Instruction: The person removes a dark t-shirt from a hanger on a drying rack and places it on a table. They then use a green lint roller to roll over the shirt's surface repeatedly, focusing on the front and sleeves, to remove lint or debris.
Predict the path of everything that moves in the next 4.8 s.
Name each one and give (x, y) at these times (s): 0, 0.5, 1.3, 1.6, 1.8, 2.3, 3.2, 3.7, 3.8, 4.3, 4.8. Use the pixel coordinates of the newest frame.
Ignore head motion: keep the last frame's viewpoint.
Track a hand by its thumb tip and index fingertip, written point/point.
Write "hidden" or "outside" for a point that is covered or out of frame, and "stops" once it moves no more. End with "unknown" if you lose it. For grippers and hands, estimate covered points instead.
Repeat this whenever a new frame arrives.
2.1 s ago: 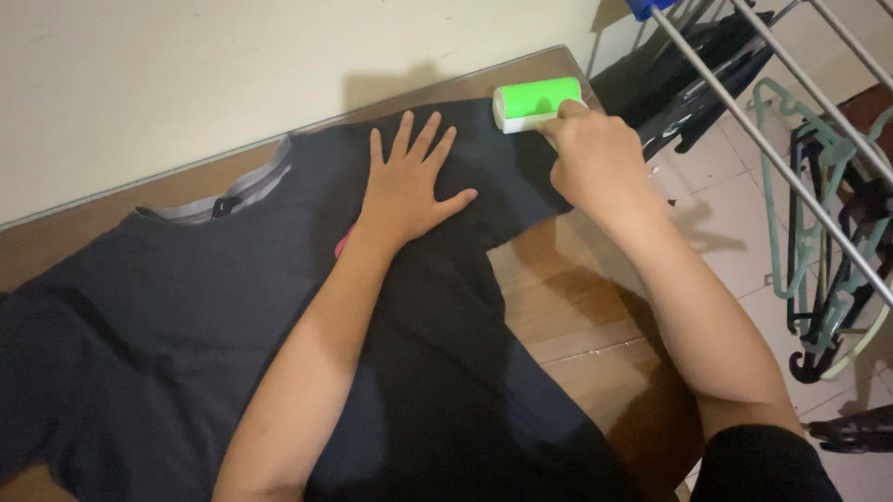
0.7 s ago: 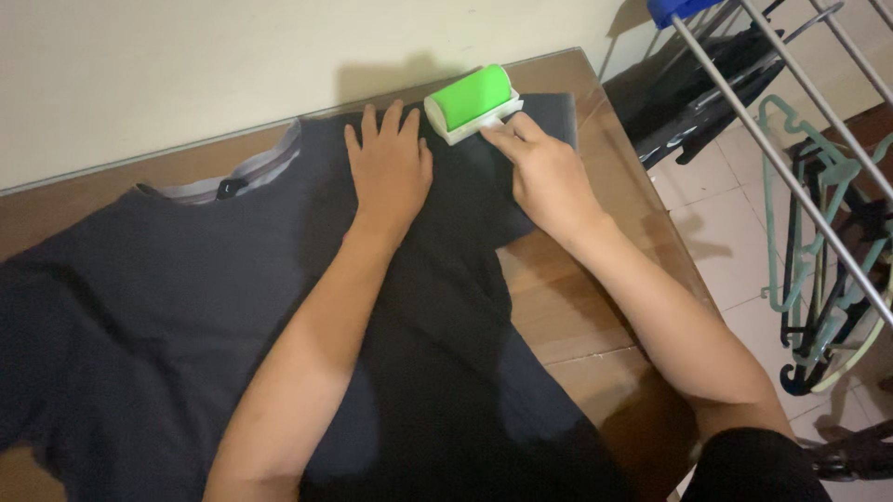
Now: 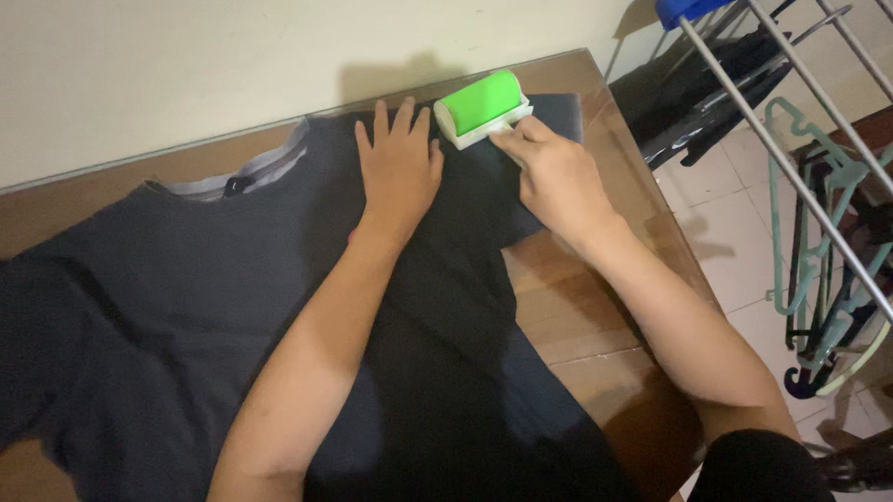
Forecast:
green and white lint roller: (481, 107) (494, 124) (526, 170) (523, 165) (535, 173) (540, 175) (549, 142) (552, 132) (548, 125) (542, 121) (556, 143)
left hand: (434, 148)/(423, 109) (441, 149)/(423, 110) (442, 148)/(423, 108) (451, 152)/(431, 106) (461, 161)/(448, 116) (478, 182)/(466, 126) (483, 180)/(473, 124) (482, 180)/(470, 125) (480, 181)/(468, 124) (446, 154)/(429, 117) (444, 149)/(423, 105)
right hand: (524, 158)/(492, 133) (534, 165)/(505, 147) (587, 238)/(542, 197) (572, 239)/(538, 194) (587, 243)/(553, 200) (599, 237)/(555, 197) (588, 215)/(555, 169) (595, 205)/(559, 162) (589, 195)/(555, 155) (595, 186)/(560, 146) (619, 203)/(578, 167)

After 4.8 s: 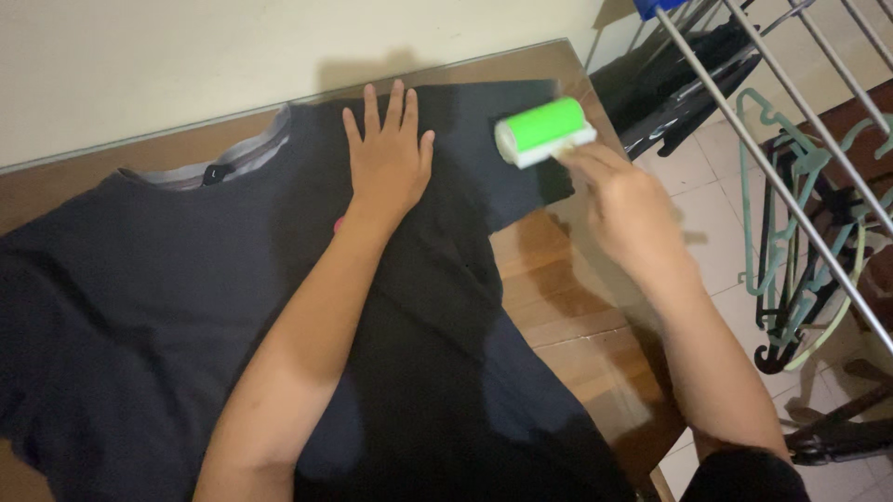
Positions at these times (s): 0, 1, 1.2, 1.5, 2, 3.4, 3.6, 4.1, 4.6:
green and white lint roller: (543, 131) (513, 184) (490, 155) (454, 104) (449, 95) (476, 151) (468, 137) (484, 159) (479, 147)
left hand: (430, 137)/(409, 92) (417, 134)/(394, 91) (416, 135)/(394, 91) (410, 135)/(389, 93) (410, 137)/(393, 94) (410, 135)/(392, 93) (411, 139)/(403, 101) (416, 138)/(404, 116) (416, 134)/(403, 110)
right hand: (602, 190)/(564, 155) (599, 233)/(540, 200) (563, 188)/(513, 170) (513, 151)/(472, 129) (494, 150)/(459, 123) (534, 185)/(498, 168) (515, 170)/(485, 157) (548, 187)/(507, 170) (537, 182)/(496, 164)

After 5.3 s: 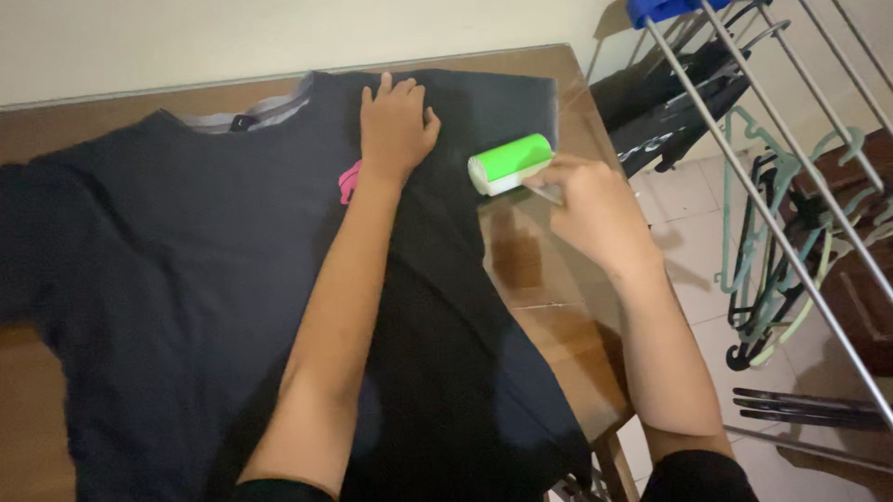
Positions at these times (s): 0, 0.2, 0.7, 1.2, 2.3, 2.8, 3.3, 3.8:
green and white lint roller: (512, 163) (498, 141) (504, 140) (508, 128) (487, 94) (483, 126) (467, 104) (468, 113)
left hand: (427, 113)/(419, 93) (428, 112)/(419, 96) (451, 138)/(423, 93) (445, 147)/(420, 97) (432, 138)/(411, 91) stops
right hand: (568, 205)/(528, 180) (546, 189)/(510, 160) (544, 186)/(516, 158) (534, 188)/(512, 153) (535, 170)/(502, 121) (536, 175)/(496, 144) (511, 145)/(478, 127) (514, 152)/(476, 136)

